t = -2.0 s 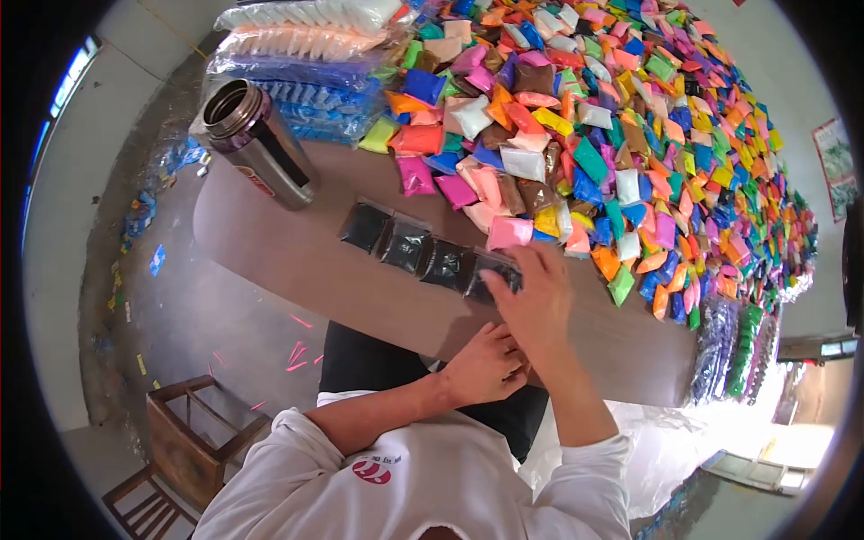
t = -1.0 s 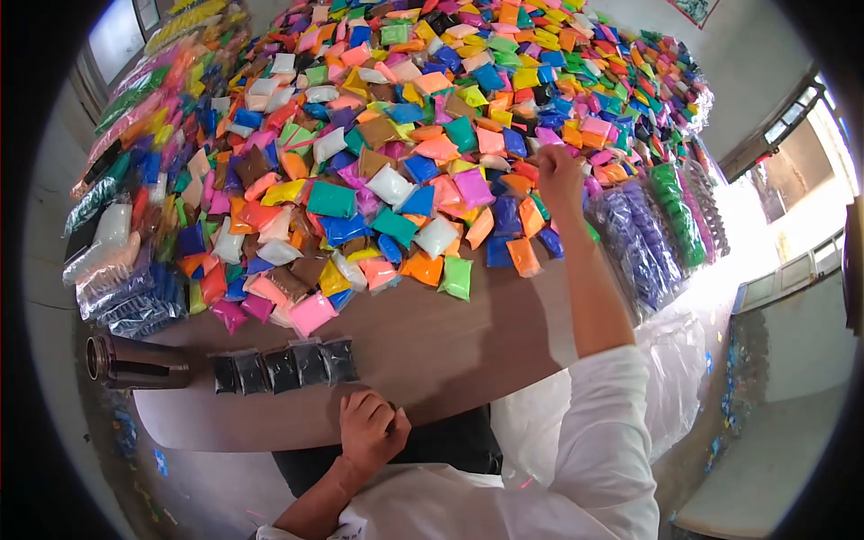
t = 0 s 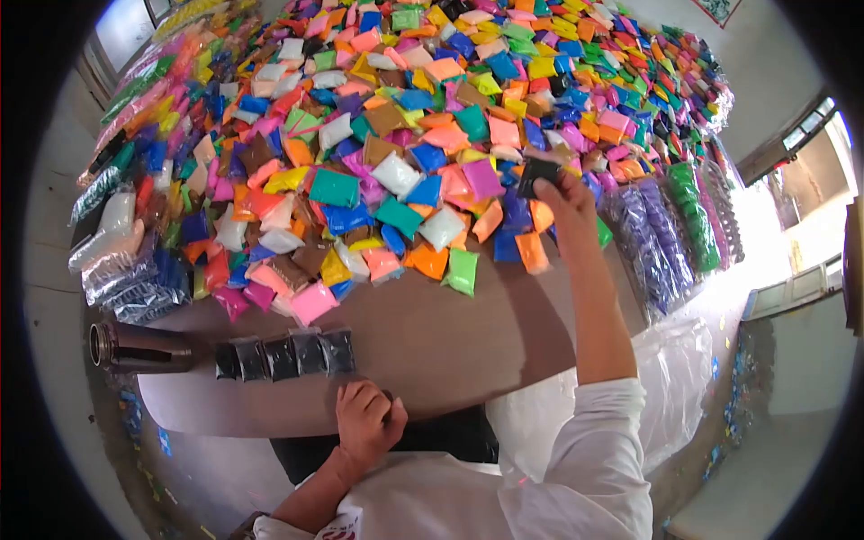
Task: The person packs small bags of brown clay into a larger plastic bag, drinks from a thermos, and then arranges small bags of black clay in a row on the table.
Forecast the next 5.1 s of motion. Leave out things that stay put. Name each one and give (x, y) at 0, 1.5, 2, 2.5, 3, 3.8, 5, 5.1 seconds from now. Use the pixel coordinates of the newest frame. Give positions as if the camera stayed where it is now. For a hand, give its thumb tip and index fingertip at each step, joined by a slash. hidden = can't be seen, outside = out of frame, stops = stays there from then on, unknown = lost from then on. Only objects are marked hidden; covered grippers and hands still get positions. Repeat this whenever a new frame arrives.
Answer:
small black clay bag: (539, 177) (377, 346) stops
small black clay bag: hidden hidden hidden hidden (562, 82) (537, 250) (374, 407) (380, 409)
left hand: (396, 403)/(387, 411) (388, 414)/(379, 419) (391, 413)/(382, 420) (393, 406)/(387, 415) (393, 404)/(387, 412) (399, 405)/(389, 412) (382, 419)/(381, 401) (386, 420)/(383, 403)
right hand: (537, 184)/(532, 171) (375, 342)/(399, 343) (418, 311)/(428, 321) (580, 111)/(579, 109) (556, 86)/(568, 75) (546, 255)/(548, 218) (390, 405)/(387, 400) (398, 401)/(394, 398)

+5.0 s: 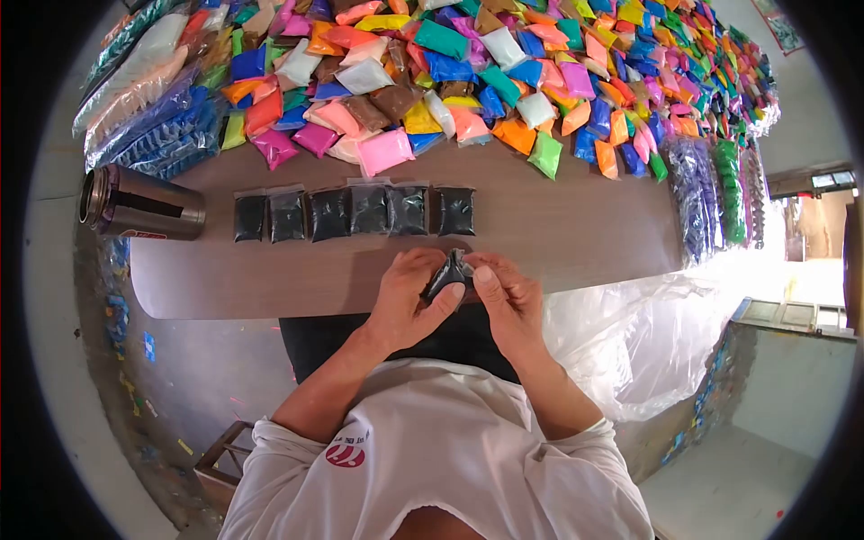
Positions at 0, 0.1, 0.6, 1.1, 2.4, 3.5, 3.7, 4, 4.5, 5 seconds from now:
small black clay bag: (450, 275) (454, 279) (459, 280) (458, 285) (454, 293) (452, 293) (452, 293) (458, 290) (456, 293) (450, 284)
tiny dark scrap: hidden hidden hidden hidden hidden hidden hidden (472, 271) (612, 250) (612, 250)
left hand: (459, 290)/(452, 272) (461, 291)/(453, 275) (464, 293)/(455, 280) (461, 299)/(450, 288) stops
right hand: (476, 271)/(465, 268) (481, 268)/(471, 268) (489, 273)/(486, 270) (482, 268)/(478, 269) (478, 283)/(467, 283) (470, 282)/(466, 273) (467, 278)/(466, 277) (490, 261)/(483, 263) (643, 296)/(656, 279) (469, 261)/(465, 258)

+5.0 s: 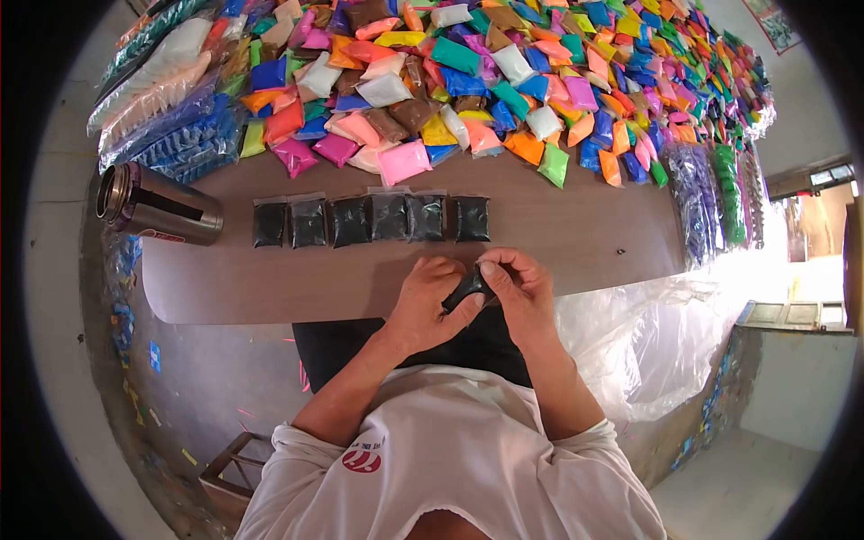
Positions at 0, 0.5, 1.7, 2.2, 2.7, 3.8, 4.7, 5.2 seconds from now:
small black clay bag: (468, 288) (476, 293) (535, 235) (513, 219) stops
small black clay bag: hidden hidden hidden hidden hidden hidden (646, 150) (499, 278)
left hand: (477, 304)/(465, 291) (480, 307)/(465, 293) (479, 294)/(467, 296) (478, 295)/(470, 299) (477, 294)/(470, 300) (479, 285)/(476, 294) (487, 285)/(477, 293) (488, 293)/(473, 291)
right hand: (488, 264)/(483, 261) (519, 263)/(503, 261) (538, 234)/(534, 228) (516, 219)/(526, 197) (591, 157)/(608, 136) (660, 90)/(665, 81) (666, 140)/(655, 134) (508, 264)/(497, 259)

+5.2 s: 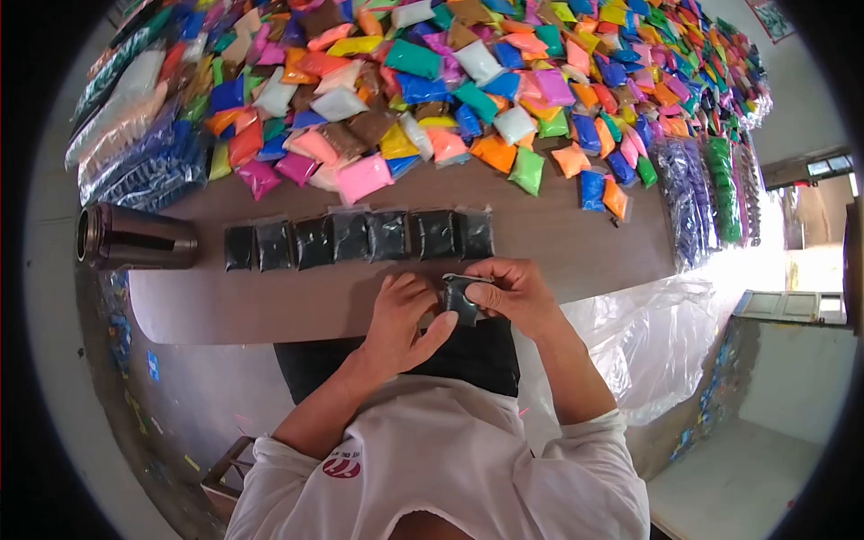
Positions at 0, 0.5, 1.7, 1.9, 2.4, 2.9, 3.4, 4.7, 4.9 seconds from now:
small black clay bag: (463, 298) (449, 289) (514, 237) stops
right hand: (469, 286)/(461, 278) (455, 292)/(455, 291) (615, 223)/(618, 219) (616, 222)/(622, 214) (650, 291)/(648, 293) (609, 171)/(618, 156) (458, 63)/(459, 29) (570, 37)/(572, 27) (587, 22)/(587, 17)

